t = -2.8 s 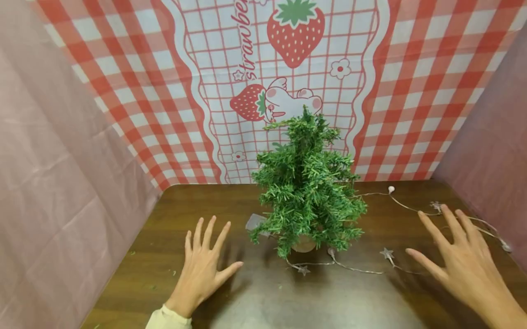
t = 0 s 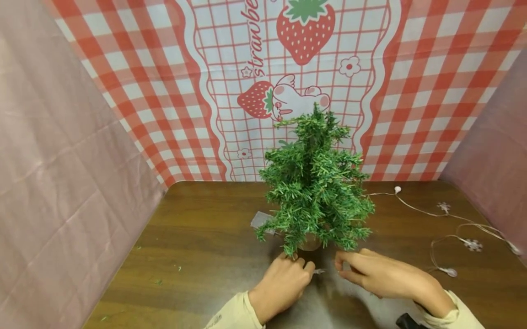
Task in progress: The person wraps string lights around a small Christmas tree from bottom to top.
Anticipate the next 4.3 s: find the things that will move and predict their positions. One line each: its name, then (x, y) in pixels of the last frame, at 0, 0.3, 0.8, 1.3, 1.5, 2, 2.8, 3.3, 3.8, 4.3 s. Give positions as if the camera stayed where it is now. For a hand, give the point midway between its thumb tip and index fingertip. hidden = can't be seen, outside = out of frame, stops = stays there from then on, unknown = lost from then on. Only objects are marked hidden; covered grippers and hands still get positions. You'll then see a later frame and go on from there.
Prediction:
string lights with snowflake and ball bulbs: (435, 256) (371, 280) (375, 261) (367, 242) (372, 233) (383, 226) (398, 220) (398, 211) (406, 206) (389, 184)
left hand: (311, 271) (318, 277) (323, 266) (326, 257) (323, 248) (318, 240) (310, 238) stops
right hand: (340, 272) (362, 278) (381, 262) (377, 251) (381, 241) (391, 228) (415, 220) (413, 214) (421, 207) (402, 182)

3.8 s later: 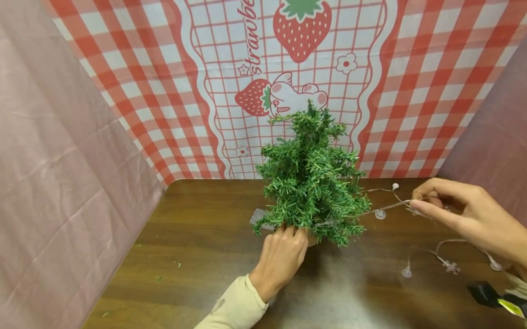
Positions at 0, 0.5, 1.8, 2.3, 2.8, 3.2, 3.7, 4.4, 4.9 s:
string lights with snowflake and ball bulbs: (402, 203) (385, 182) (372, 190) (375, 190) (372, 187) (365, 159) (363, 145) (369, 180) (372, 211)
left hand: (306, 235) (306, 235) (309, 236) (304, 244) (274, 237) (243, 205) (238, 171) (236, 117) (259, 101)
right hand: (416, 203) (398, 179) unknown

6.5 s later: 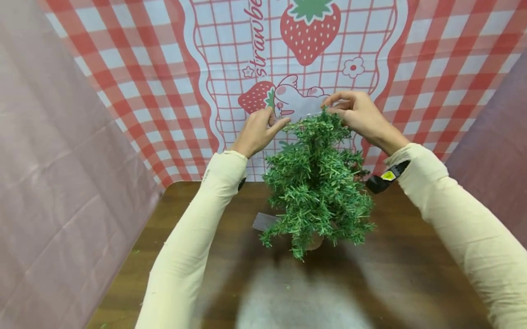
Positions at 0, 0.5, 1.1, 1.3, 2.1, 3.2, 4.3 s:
string lights with snowflake and ball bulbs: (303, 117) (277, 118) (258, 120) (258, 126) (250, 155) (208, 156) (221, 203)
left hand: (286, 124) (264, 124) (252, 127) (253, 130) (248, 156) (208, 152) (208, 206)
right hand: (333, 109) (338, 114) (342, 128) (346, 133) (360, 159) (364, 170) (362, 197)

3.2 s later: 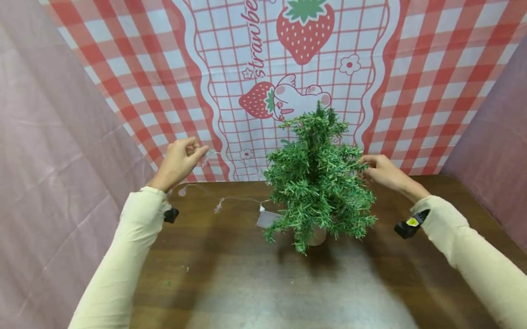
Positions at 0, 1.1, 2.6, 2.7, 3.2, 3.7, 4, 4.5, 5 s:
string lights with snowflake and ball bulbs: (211, 155) (224, 201) (254, 238) (257, 239) (265, 244) (269, 246) (272, 256) (296, 251) (321, 243)
left hand: (210, 152) (211, 203) (257, 238) (260, 239) (263, 238) (256, 237) (256, 244) (274, 248) (288, 249)
right hand: (364, 165) (359, 190) (263, 263) (261, 266) (287, 283) (302, 269) (303, 277) (329, 259) (362, 244)

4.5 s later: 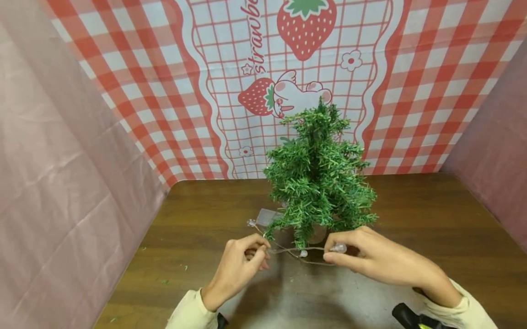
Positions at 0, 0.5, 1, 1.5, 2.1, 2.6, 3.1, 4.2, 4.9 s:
string lights with snowflake and ball bulbs: (296, 250) (322, 242) (352, 231) (368, 218) (378, 207) (383, 202) (389, 184) (381, 163) (375, 156)
left hand: (274, 247) (288, 248) (296, 241) (298, 233) (299, 232) (294, 223) (296, 221) (294, 220) (281, 215)
right hand: (330, 258) (364, 243) (397, 227) (413, 213) (423, 202) (422, 201) (429, 183) (424, 132) (405, 117)

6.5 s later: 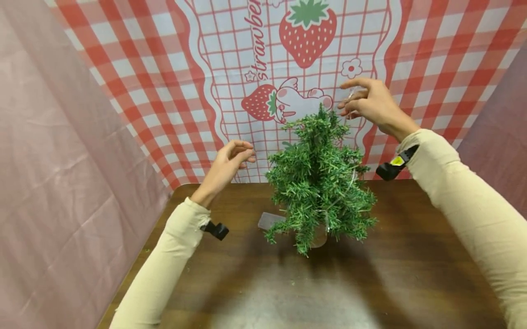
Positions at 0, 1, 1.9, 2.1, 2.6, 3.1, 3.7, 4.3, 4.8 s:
string lights with snowflake and ball bulbs: (352, 175) (324, 96) (292, 116) (272, 111) (269, 124) (254, 128) (257, 138) (247, 159) (234, 173)
left hand: (257, 148) (307, 123) (269, 122) (256, 117) (244, 126) (225, 122) (228, 140) (219, 158) (207, 168)
right hand: (345, 96) (321, 94) (331, 101) (334, 100) (340, 107) (345, 129) (343, 123) (337, 140) (357, 149)

